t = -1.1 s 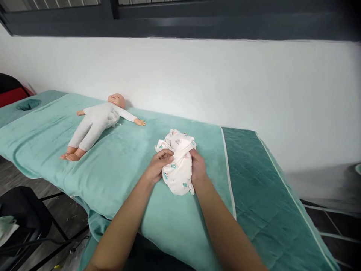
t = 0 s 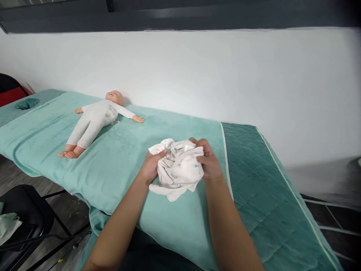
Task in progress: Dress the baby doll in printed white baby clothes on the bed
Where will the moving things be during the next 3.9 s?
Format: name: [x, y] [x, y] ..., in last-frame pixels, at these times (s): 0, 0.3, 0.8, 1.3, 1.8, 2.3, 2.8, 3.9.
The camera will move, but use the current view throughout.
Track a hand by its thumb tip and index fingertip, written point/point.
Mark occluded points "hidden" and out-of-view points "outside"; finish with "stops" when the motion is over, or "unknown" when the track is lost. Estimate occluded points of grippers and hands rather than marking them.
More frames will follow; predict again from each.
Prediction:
white printed baby shirt: [177, 169] [168, 147] [168, 156] [164, 182] [164, 186] [162, 186] [193, 168] [186, 175]
white printed baby pants: hidden hidden hidden hidden hidden [168, 143] [153, 147] [167, 159]
left hand: [167, 150]/[167, 145] [133, 138]/[132, 135] [139, 151]/[144, 150] [152, 148]/[155, 145] [166, 154]/[163, 149] [156, 148]/[154, 149] [141, 141]/[142, 138] [172, 132]/[173, 126]
right hand: [197, 157]/[199, 149] [209, 142]/[218, 144] [194, 139]/[195, 137] [181, 148]/[180, 139] [164, 158]/[161, 152] [179, 147]/[182, 146] [234, 138]/[233, 134] [183, 149]/[175, 140]

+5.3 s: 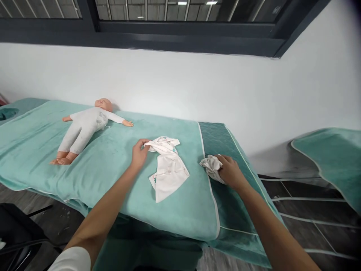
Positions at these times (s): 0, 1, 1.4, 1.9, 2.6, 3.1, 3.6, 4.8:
white printed baby shirt: [168, 167] [156, 142] [160, 161] [153, 159] [156, 153] [157, 148] stops
white printed baby pants: [213, 167] [225, 170] stops
left hand: [149, 144]/[150, 143] [115, 123]/[123, 113] [111, 136]/[117, 132] [139, 147]/[143, 142] [148, 138]/[144, 130] [149, 133]/[144, 127] [150, 136]/[144, 131] [144, 158]/[145, 152]
right hand: [217, 166]/[214, 157] [191, 128]/[187, 129] [205, 137]/[199, 135] [166, 152]/[161, 145] [165, 142]/[168, 134] [166, 136]/[170, 130] [162, 140]/[167, 135] [157, 172]/[159, 159]

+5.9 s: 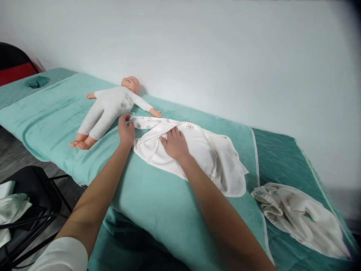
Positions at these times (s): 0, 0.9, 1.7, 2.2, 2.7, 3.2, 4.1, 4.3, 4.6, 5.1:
white printed baby shirt: [189, 153] [189, 155] [195, 155] [195, 156] [196, 155] [192, 155] [188, 153] [189, 155] [190, 154] [184, 149]
left hand: [131, 121]/[130, 115] [143, 124]/[143, 119] [154, 158]/[161, 154] [164, 162]/[164, 160] [166, 163]/[165, 160] [159, 155]/[158, 158] [154, 154]/[155, 154] [163, 158]/[164, 157] [193, 155]/[189, 150] [205, 154]/[199, 146]
right hand: [162, 138]/[168, 129] [152, 168]/[153, 152] [162, 134]/[168, 132] [169, 130]/[171, 135] [181, 129]/[179, 132] [181, 125]/[178, 127] [207, 147]/[203, 138] [238, 145]/[236, 146] [221, 152]/[212, 154] [218, 159]/[229, 151]

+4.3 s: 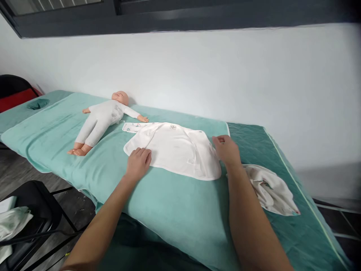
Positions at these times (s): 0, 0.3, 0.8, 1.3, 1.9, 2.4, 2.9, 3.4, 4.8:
left hand: [150, 154]/[151, 154] [172, 149]/[171, 146] [185, 148]/[181, 142] [183, 148]/[183, 145] [182, 148]/[184, 146] [182, 148]/[184, 147] [182, 148]/[184, 148] [182, 148]/[185, 149] [204, 170]/[209, 162]
right hand: [210, 137]/[211, 139] [193, 143]/[188, 146] [197, 152]/[207, 144] [228, 143]/[222, 138] [215, 148]/[221, 150] [231, 140]/[231, 137] [235, 143]/[235, 138] [234, 143]/[234, 135] [202, 138]/[203, 138]

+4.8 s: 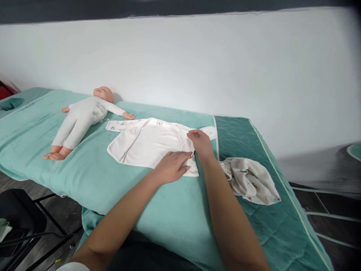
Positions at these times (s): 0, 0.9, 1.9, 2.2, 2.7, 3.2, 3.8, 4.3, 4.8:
left hand: [189, 167]/[194, 159] [197, 177]/[198, 167] [193, 170]/[192, 168] [197, 171]/[191, 171] [199, 174]/[194, 176] [193, 173]/[192, 175] [154, 130]/[155, 123] [98, 121]/[99, 112] [72, 115]/[79, 118]

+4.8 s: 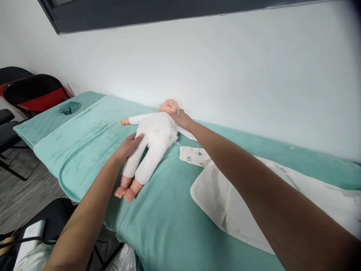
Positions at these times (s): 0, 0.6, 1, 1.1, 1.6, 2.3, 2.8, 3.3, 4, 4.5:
white printed baby shirt: [259, 202] [259, 202] [259, 202] [259, 202] [259, 205] [248, 197] [249, 200] [250, 201] [252, 199] [249, 198]
baby doll: [156, 132] [268, 167] [301, 194] [302, 193] [297, 192] [348, 223] [354, 223] [349, 219] [325, 204] [324, 201]
right hand: [169, 112]/[178, 111] [292, 123]/[301, 113] [303, 147]/[308, 135] [303, 147]/[309, 135] [225, 159]/[225, 151] [240, 169]/[236, 160] [244, 169]/[245, 165] [240, 171]/[249, 168] [231, 160]/[230, 154] [241, 158]/[237, 152]

